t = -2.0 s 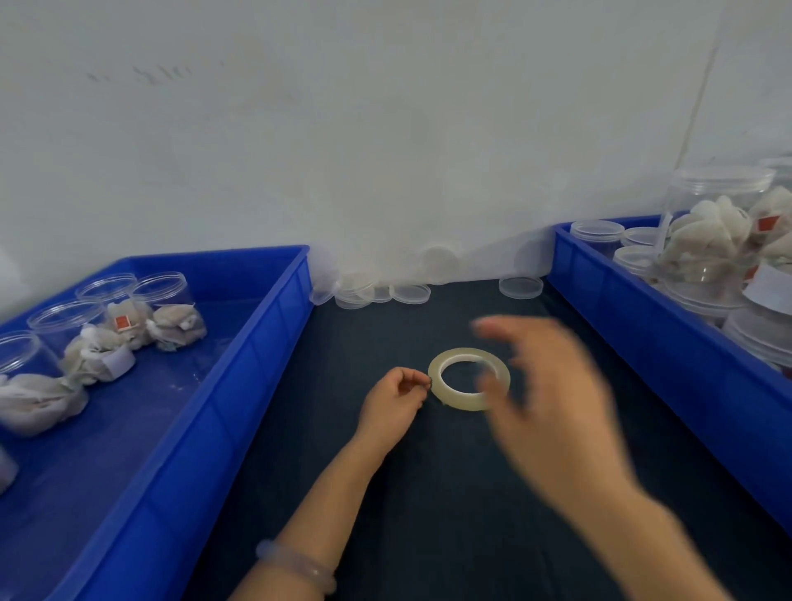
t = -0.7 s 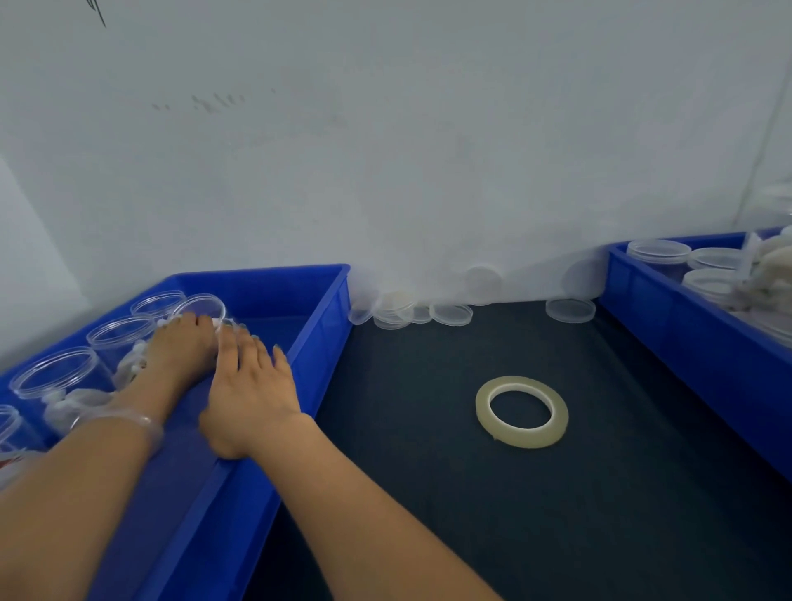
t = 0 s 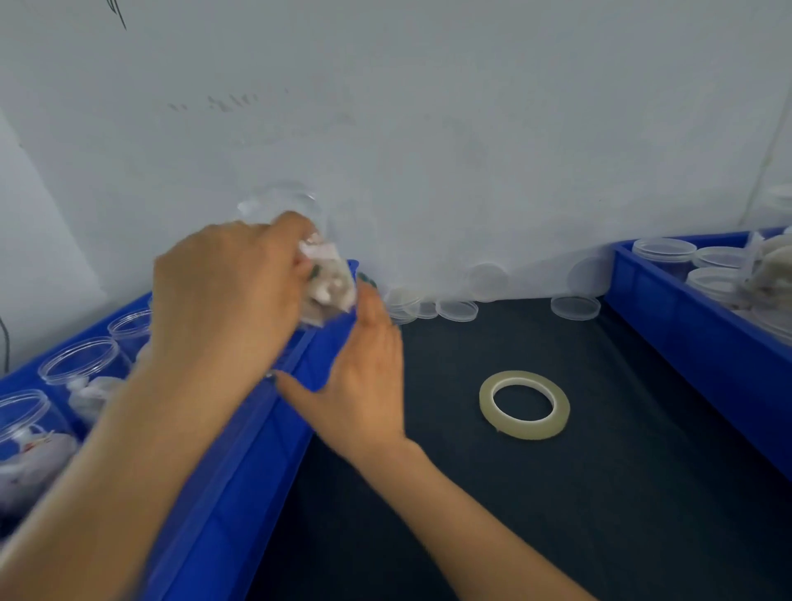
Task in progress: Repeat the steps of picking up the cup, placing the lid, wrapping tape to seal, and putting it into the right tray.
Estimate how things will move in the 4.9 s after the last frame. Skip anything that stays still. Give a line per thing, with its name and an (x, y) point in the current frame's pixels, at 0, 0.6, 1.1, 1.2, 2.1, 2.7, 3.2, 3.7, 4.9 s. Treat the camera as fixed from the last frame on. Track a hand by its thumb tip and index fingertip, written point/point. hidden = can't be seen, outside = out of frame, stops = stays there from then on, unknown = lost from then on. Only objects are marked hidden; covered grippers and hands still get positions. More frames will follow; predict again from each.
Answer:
clear plastic jar of tea bags: (304, 253) (432, 384) (432, 381) (431, 381) (436, 387) (453, 405) (458, 399) (461, 393) (460, 385)
clear round plastic lid: (457, 310) (457, 310) (457, 310) (457, 310) (472, 298) (443, 351) (452, 363) (444, 360) (431, 353)
left hand: (299, 256)/(300, 236) (472, 379)/(419, 314) (458, 369)/(415, 326) (458, 369)/(415, 328) (465, 369)/(416, 321) (478, 376)/(430, 327) (481, 384)/(441, 345) (483, 369)/(432, 353) (433, 345)/(433, 339)
right hand: (264, 370)/(349, 277) (412, 441)/(437, 398) (452, 359)/(455, 342) (448, 355)/(454, 336) (494, 297)/(490, 283) (459, 328)/(443, 323) (433, 454)/(460, 368) (433, 434)/(481, 367) (447, 422)/(482, 350)

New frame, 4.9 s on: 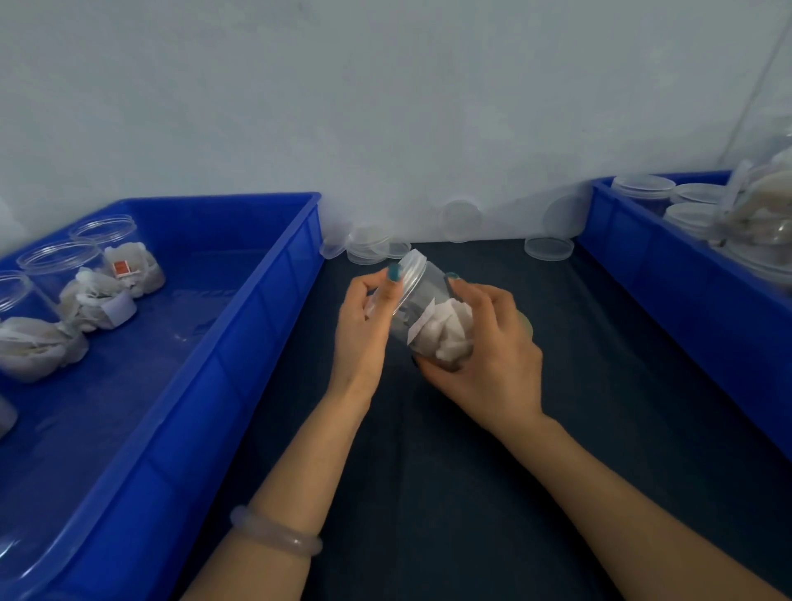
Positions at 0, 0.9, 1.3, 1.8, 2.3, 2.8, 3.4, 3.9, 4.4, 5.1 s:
clear plastic jar of tea bags: (428, 317) (418, 338) (427, 345) (424, 339) stops
clear round plastic lid: (396, 283) (386, 283) (391, 287) (407, 288) (414, 290) stops
roll of clear yellowish tape: (520, 325) (520, 325) (520, 325) (520, 325) (505, 313) (520, 278) (521, 280) (530, 269) (521, 278) (560, 278)
left hand: (399, 273)/(400, 271) (408, 273)/(418, 254) (418, 280)/(418, 251) (442, 305)/(390, 246) (442, 317)/(399, 254) (434, 298)/(424, 259) (431, 284)/(427, 275) (461, 299)/(421, 274) (435, 294)/(426, 287) (444, 310)/(430, 299)
right hand: (414, 359)/(453, 283) (427, 364)/(420, 316) (450, 363)/(421, 335) (503, 298)/(490, 301) (501, 324)/(501, 324) (480, 298)/(471, 286) (476, 308)/(471, 288) (488, 296)/(485, 282) (480, 297)/(495, 296) (519, 285)/(546, 305)

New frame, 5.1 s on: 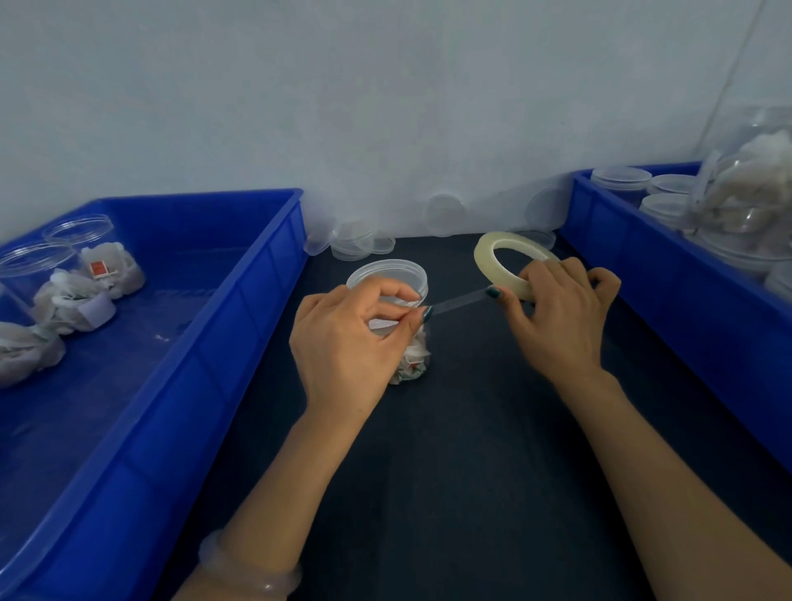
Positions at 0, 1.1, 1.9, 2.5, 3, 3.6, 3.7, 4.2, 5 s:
clear round plastic lid: (389, 280) (389, 280) (389, 280) (389, 280) (399, 281) (412, 285) (412, 285) (408, 285) (414, 291)
roll of clear yellowish tape: (520, 266) (483, 263) (477, 263) (478, 266) (473, 275) (477, 289) (472, 287) (462, 286) (471, 283)
left hand: (423, 303)/(409, 293) (372, 312)/(365, 309) (388, 303)/(355, 282) (385, 287)/(352, 258) (442, 294)/(389, 246) (438, 316)/(417, 243) (433, 316)/(421, 245) (453, 310)/(408, 260) (432, 322)/(424, 263)
right hand: (497, 276)/(526, 296) (449, 283)/(482, 291) (447, 281)/(478, 288) (448, 283)/(477, 291) (463, 284)/(474, 292) (455, 289)/(488, 317) (452, 290)/(488, 317) (445, 298)/(477, 312) (456, 296)/(484, 312)

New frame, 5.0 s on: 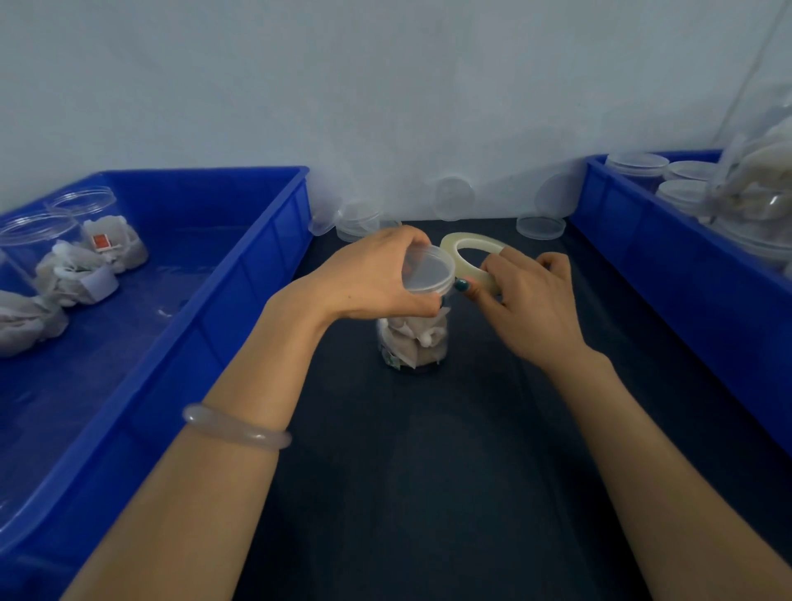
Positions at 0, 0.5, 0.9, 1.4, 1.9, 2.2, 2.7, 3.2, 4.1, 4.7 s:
roll of clear yellowish tape: (480, 263) (481, 261) (484, 255) (501, 245) (481, 262) (489, 267) (482, 260) (488, 253) (488, 261) (493, 259)
left hand: (438, 303)/(432, 243) (470, 302)/(436, 243) (445, 300)/(436, 245) (443, 308)/(443, 246) (464, 296)/(430, 237) (461, 293)/(434, 248) (474, 294)/(433, 247) (455, 307)/(443, 241) (464, 288)/(430, 227) (444, 303)/(443, 217)
right hand: (464, 277)/(491, 294) (465, 279)/(487, 292) (472, 277)/(489, 284) (469, 272)/(507, 275) (465, 276)/(490, 285) (469, 276)/(498, 291) (471, 282)/(477, 289) (470, 278)/(494, 291) (482, 278)/(490, 290) (467, 280)/(502, 291)

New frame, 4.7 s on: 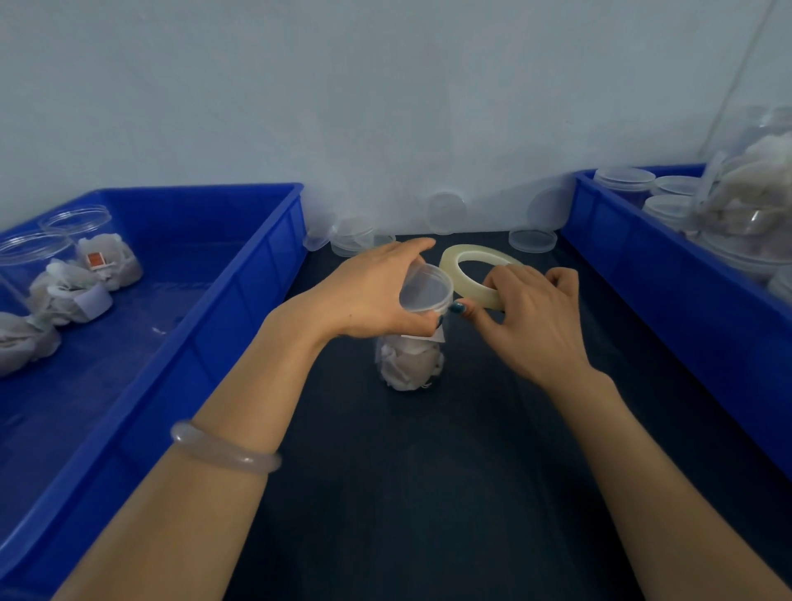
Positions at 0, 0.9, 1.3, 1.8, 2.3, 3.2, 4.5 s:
clear plastic jar of tea bags: (412, 337) (417, 338) (420, 336) (419, 336) (422, 338) (430, 351) (427, 341)
clear round plastic lid: (421, 288) (431, 287) (433, 282) (434, 283) (438, 285) (446, 297) (429, 298)
roll of clear yellowish tape: (484, 276) (495, 264) (499, 261) (494, 260) (493, 265) (549, 246) (501, 327)
left hand: (436, 320)/(434, 235) (459, 308)/(449, 226) (481, 304)/(422, 241) (467, 305)/(435, 240) (478, 301)/(435, 258) (480, 314)/(464, 281) (390, 272)/(438, 293)
right hand: (458, 297)/(493, 308) (477, 290)/(499, 303) (484, 287)/(500, 295) (479, 284)/(486, 285) (495, 288)/(488, 290) (538, 241)/(534, 264) (406, 379)/(438, 299)

